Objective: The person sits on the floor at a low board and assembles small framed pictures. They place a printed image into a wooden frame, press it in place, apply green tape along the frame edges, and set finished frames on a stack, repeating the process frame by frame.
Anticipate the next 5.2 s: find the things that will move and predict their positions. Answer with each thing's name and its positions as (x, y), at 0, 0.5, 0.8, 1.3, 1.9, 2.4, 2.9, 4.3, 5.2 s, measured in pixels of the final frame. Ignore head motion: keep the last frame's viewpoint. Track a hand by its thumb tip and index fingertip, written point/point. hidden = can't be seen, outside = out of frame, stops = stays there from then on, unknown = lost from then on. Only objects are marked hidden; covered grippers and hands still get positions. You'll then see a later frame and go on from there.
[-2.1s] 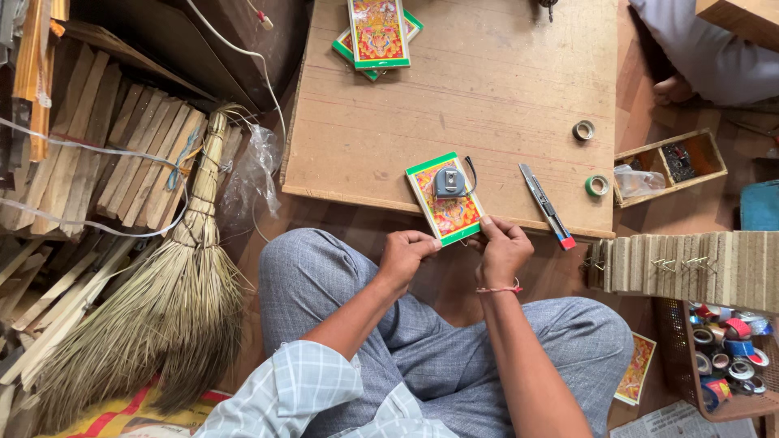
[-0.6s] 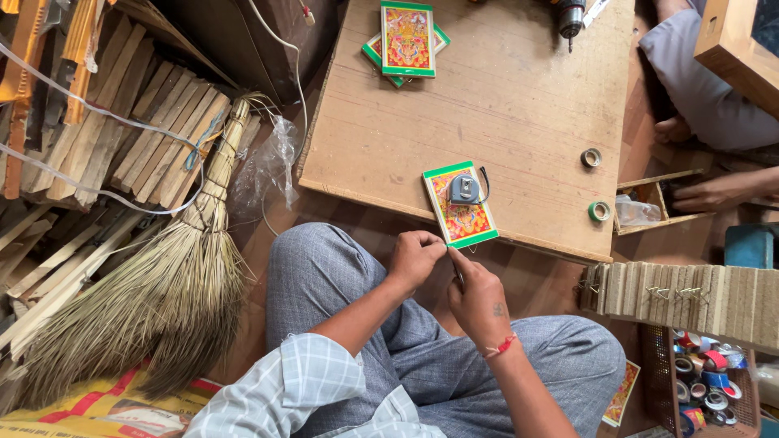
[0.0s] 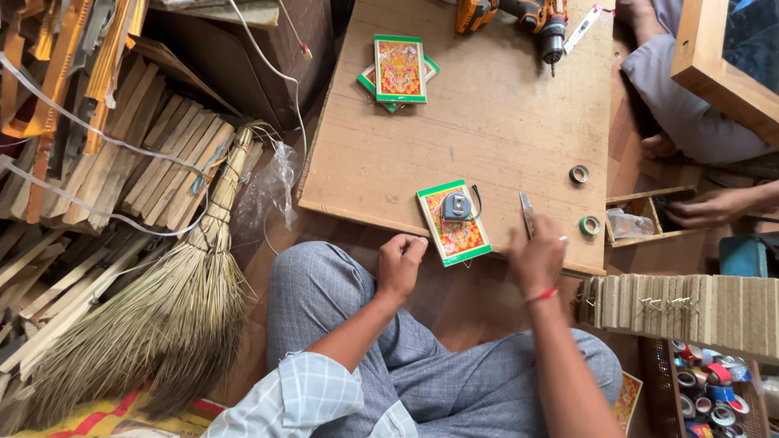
green-edged framed picture: (453, 223) (453, 222) (454, 221) (441, 239) (407, 77) stops
grey tape measure: (456, 208) (456, 208) (458, 207) (461, 156) stops
utility knife with red end: (528, 219) (538, 233) stops
small green tape roll: hidden hidden hidden hidden (371, 199) (379, 203) (371, 198) (397, 267) (396, 261)
beige frame backing board: hidden hidden hidden hidden hidden outside outside (457, 228) (457, 228)
colourful printed picture: (627, 402) (627, 402) (627, 402) (627, 402) (627, 402) (627, 402) (627, 402) (627, 402) (710, 425)
left hand: (422, 239)/(422, 249) (447, 234)/(429, 202) (452, 223)/(445, 204) (410, 178)/(395, 162) (365, 174)/(364, 176) (379, 181)/(379, 180) (369, 177)/(369, 174) (405, 245)/(406, 249) (399, 240)/(399, 242)
right hand: (513, 228)/(527, 211) (442, 262)/(472, 236) (445, 261)/(473, 233) (443, 281)/(464, 254) (394, 124)/(437, 97) (740, 328)/outside outside (656, 380)/(660, 378) outside

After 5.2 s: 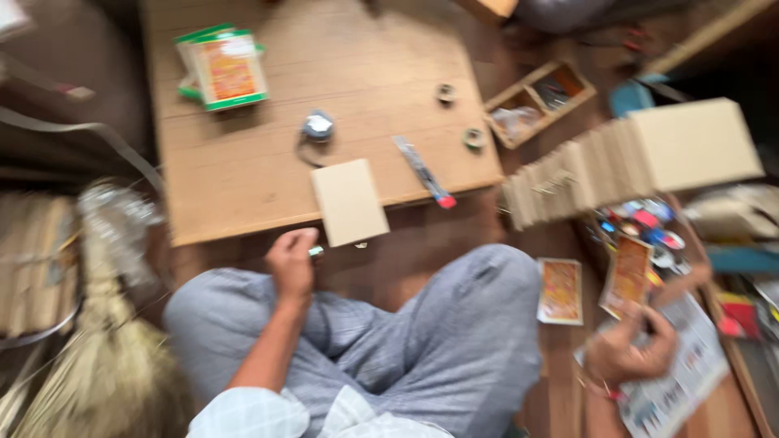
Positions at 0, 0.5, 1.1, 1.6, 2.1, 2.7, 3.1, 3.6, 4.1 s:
colourful printed picture: (628, 276) (367, 217) (361, 204) (355, 200) stops
left hand: (309, 231)/(312, 233) (328, 232)/(321, 214) (344, 231)/(341, 210) (343, 229)/(339, 204) stops
right hand: (636, 303)/(638, 311) (378, 192)/(354, 191) (370, 216)/(380, 184) (374, 193)/(372, 171) (377, 191)/(373, 173) (376, 191)/(373, 173) (375, 189)/(370, 171) (375, 189)/(368, 174) (374, 206)/(367, 177)

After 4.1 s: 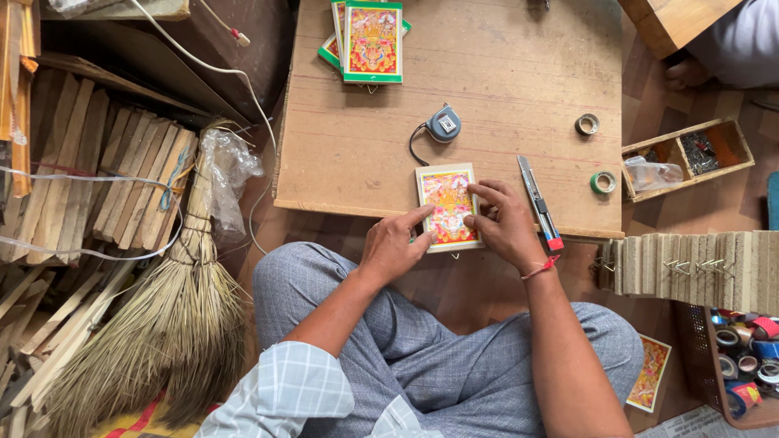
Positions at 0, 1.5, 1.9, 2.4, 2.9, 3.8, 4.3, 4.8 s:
small green tape roll: hidden hidden hidden (432, 252) (443, 257) (415, 250) hidden hidden
left hand: (433, 235)/(432, 207) (440, 232)/(436, 194) (431, 252)/(425, 237) (439, 259)/(432, 210) (450, 267)/(453, 225) (438, 251)/(422, 252) (439, 245)/(433, 246) (439, 243)/(433, 247)
right hand: (468, 220)/(470, 188) (478, 215)/(503, 192) (487, 242)/(489, 228) (492, 252)/(492, 239) (461, 259)/(455, 249) (493, 238)/(496, 238) stops

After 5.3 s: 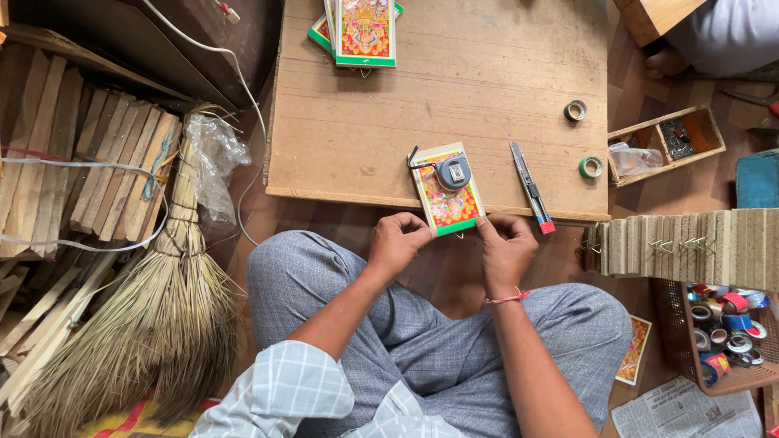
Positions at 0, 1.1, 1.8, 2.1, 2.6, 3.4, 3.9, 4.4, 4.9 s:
utility knife with red end: (532, 186) (532, 186) (532, 186) (532, 186) (524, 167) (453, 250) (470, 246) (538, 197) (538, 197)
left hand: (433, 230)/(427, 234) (430, 230)/(424, 234) (433, 231)/(433, 235) (432, 229)/(432, 233) (439, 221)/(428, 213) (434, 223)/(439, 194) (432, 221)/(439, 195) (428, 218)/(438, 193) (399, 185)/(392, 172)
right hand: (483, 217)/(491, 217) (483, 218)/(489, 211) (468, 219)/(485, 212) (488, 210)/(487, 210) (519, 173)/(534, 162) (454, 259)/(447, 226) (471, 252)/(467, 222) (466, 210)/(490, 187) (474, 237)/(467, 178)

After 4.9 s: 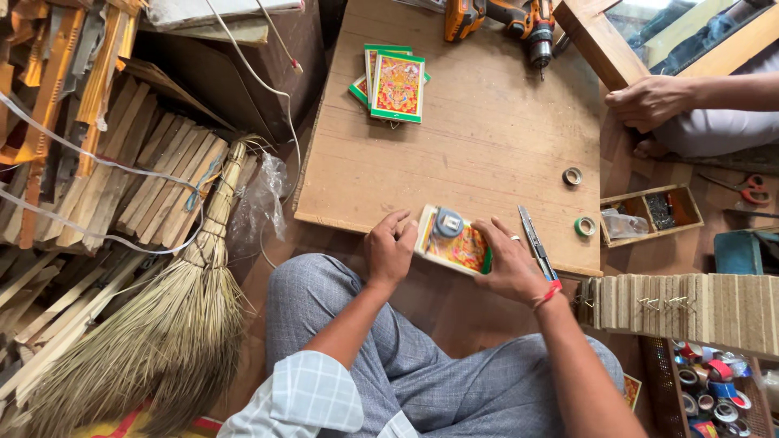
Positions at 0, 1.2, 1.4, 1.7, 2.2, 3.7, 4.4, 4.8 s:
grey tape measure: (447, 225) (438, 239) (458, 226) (456, 216) stops
left hand: (412, 224)/(406, 212) (423, 262)/(425, 253) (426, 261)/(425, 251) (428, 265)/(423, 258) (428, 257)/(435, 253) (455, 285)/(441, 278) (443, 271)/(419, 280) (441, 269)/(435, 273)
right hand: (477, 279)/(474, 224) (439, 253)/(437, 221) (449, 223)/(473, 218) (471, 240)/(482, 213) (461, 231)/(478, 223) (459, 280)/(456, 275) (490, 258)/(491, 258) (489, 258)/(490, 259)

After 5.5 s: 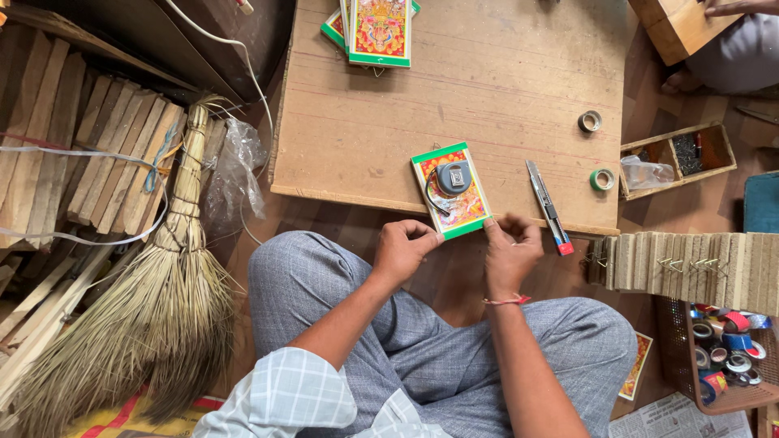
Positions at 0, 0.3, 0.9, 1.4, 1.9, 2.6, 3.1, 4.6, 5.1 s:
grey tape measure: (454, 178) (454, 178) (454, 178) (454, 178) (454, 178) (454, 178) (454, 178) (454, 178) (518, 168)
utility knife with red end: (549, 207) (549, 207) (549, 207) (549, 207) (549, 207) (538, 207) (456, 256) (554, 239) (554, 239)
right hand: (492, 218)/(508, 214) (493, 219)/(499, 213) (492, 219)/(498, 213) (456, 229)/(492, 214) (491, 211)/(493, 214) (531, 191)/(541, 174) (456, 264)/(451, 230) (492, 184)/(506, 162) (507, 164)/(535, 146)

